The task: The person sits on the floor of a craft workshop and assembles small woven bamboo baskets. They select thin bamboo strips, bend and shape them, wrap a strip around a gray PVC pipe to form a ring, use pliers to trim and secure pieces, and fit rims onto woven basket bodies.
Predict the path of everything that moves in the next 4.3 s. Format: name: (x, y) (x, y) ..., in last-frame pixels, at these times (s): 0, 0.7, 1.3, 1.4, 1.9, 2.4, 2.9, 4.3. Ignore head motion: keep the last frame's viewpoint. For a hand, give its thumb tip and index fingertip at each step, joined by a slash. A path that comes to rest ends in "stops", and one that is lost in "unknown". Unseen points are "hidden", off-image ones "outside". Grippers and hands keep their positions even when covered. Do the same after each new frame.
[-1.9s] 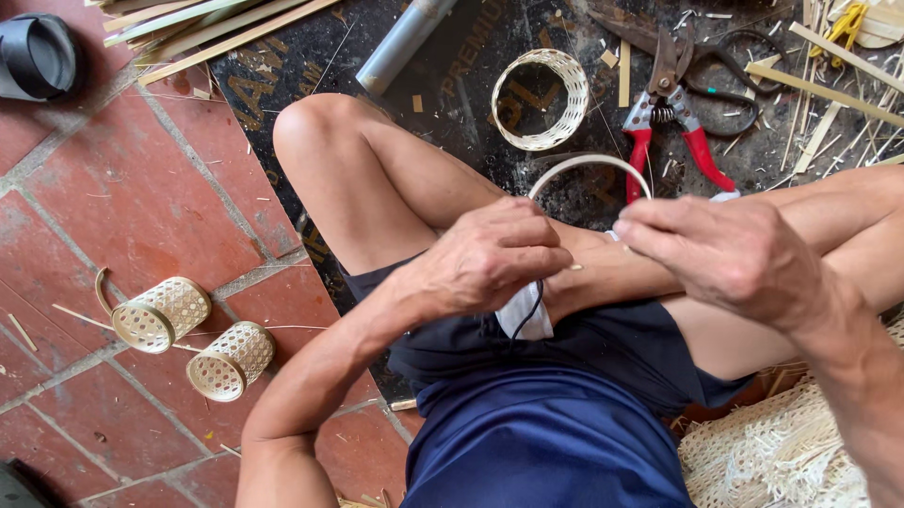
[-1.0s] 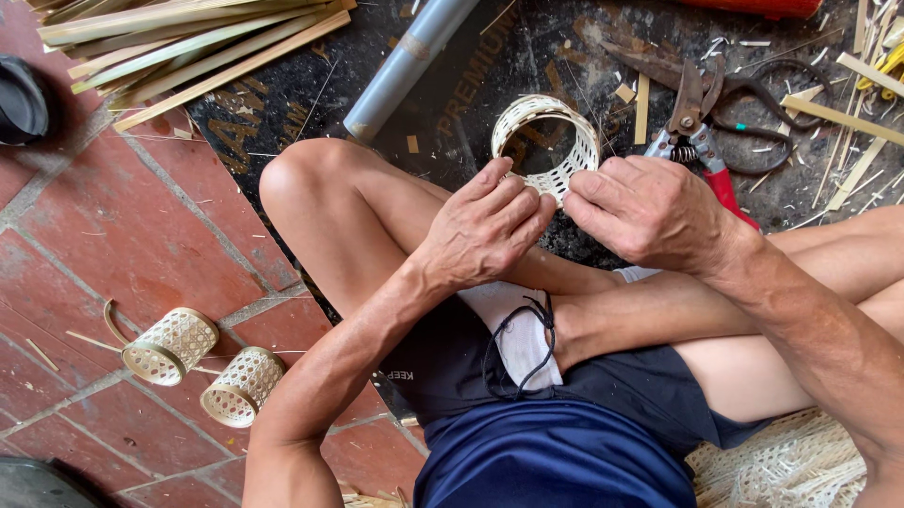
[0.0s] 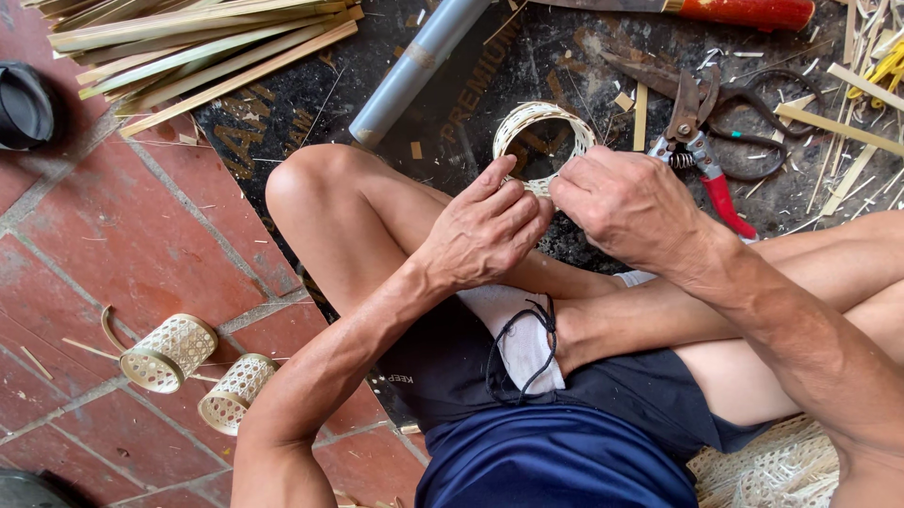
woven bamboo basket body: (544, 148) (548, 156) (546, 161) (546, 161) (546, 161) (545, 163) stops
bamboo strip rim ring: (544, 150) (543, 161) (539, 161) (539, 162) (543, 159) (541, 163) stops
right hand: (570, 201)/(566, 194) (588, 207)/(574, 197) (583, 206)/(579, 201) (583, 205)/(581, 203) (581, 201)/(576, 196) (576, 200)/(583, 202) (587, 207)/(590, 203) (583, 204)/(584, 198)

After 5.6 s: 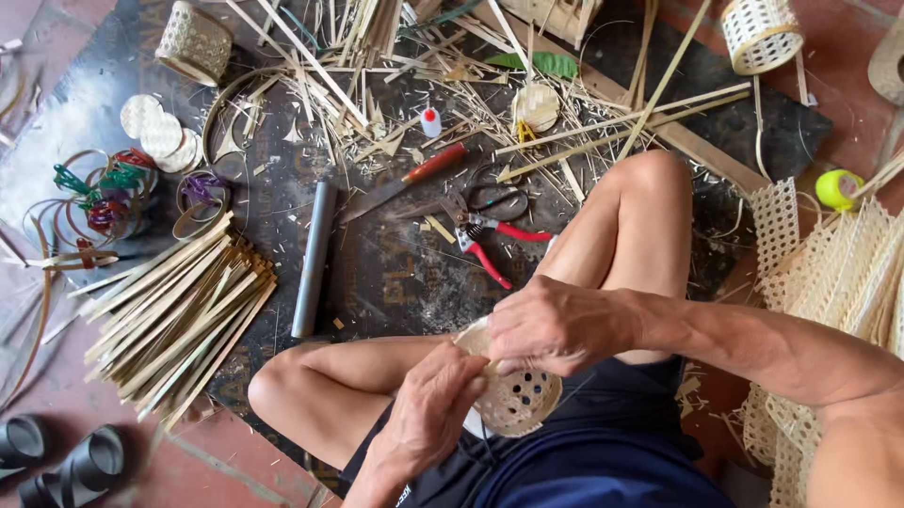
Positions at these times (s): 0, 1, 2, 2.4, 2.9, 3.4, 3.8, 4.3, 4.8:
woven bamboo basket body: (508, 384) (498, 381) (523, 328) (466, 277) (470, 274) (424, 254) (391, 256) (430, 278) (424, 276)
bamboo strip rim ring: (477, 340) (480, 330) (507, 276) (434, 244) (453, 267) (432, 235) (396, 251) (425, 273) (423, 274)
left hand: (480, 379)/(481, 359) (441, 343)/(450, 325) (476, 294)/(477, 281) (424, 259)/(427, 250) (413, 257)/(423, 250) (385, 288)/(395, 274) (426, 279)/(419, 269) (403, 293)/(371, 273) (400, 277)/(390, 262)
right hand: (500, 368)/(513, 352) (520, 329)/(507, 318) (539, 271)/(542, 256) (504, 275)/(493, 245) (469, 264)/(459, 228) (469, 261)/(457, 245) (479, 231)/(471, 218) (457, 246)/(451, 241) (413, 251)/(429, 247)

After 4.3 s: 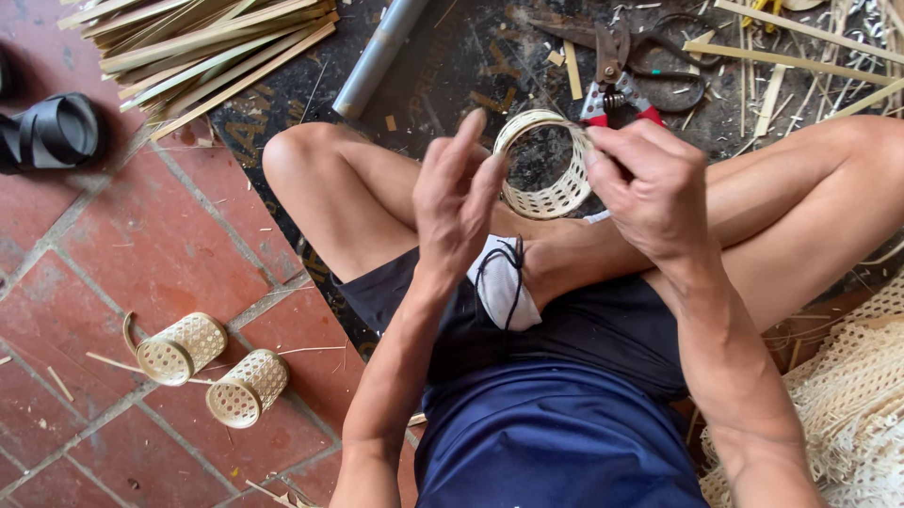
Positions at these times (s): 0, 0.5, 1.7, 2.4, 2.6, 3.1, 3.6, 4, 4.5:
woven bamboo basket body: (542, 165) (518, 147) (502, 94) (522, 124) (522, 125) (525, 121) (533, 143) stops
bamboo strip rim ring: (541, 155) (517, 144) (502, 97) (522, 124) (522, 125) (525, 121) (533, 133) stops
left hand: (501, 165)/(480, 120) (488, 132)/(488, 107) (517, 149)/(525, 116) (489, 136)/(486, 129) (488, 136)/(483, 127) (495, 144)/(490, 127) (502, 111)/(505, 106) (500, 118)/(519, 87) (532, 105)/(514, 105)
right hand: (599, 145)/(599, 136) (522, 110)/(545, 116) (594, 79)/(586, 76) (557, 106)/(559, 107) (554, 108)/(556, 105) (552, 124)/(558, 90) (551, 108)/(545, 82) (552, 103)/(549, 101) (535, 114)/(537, 89)

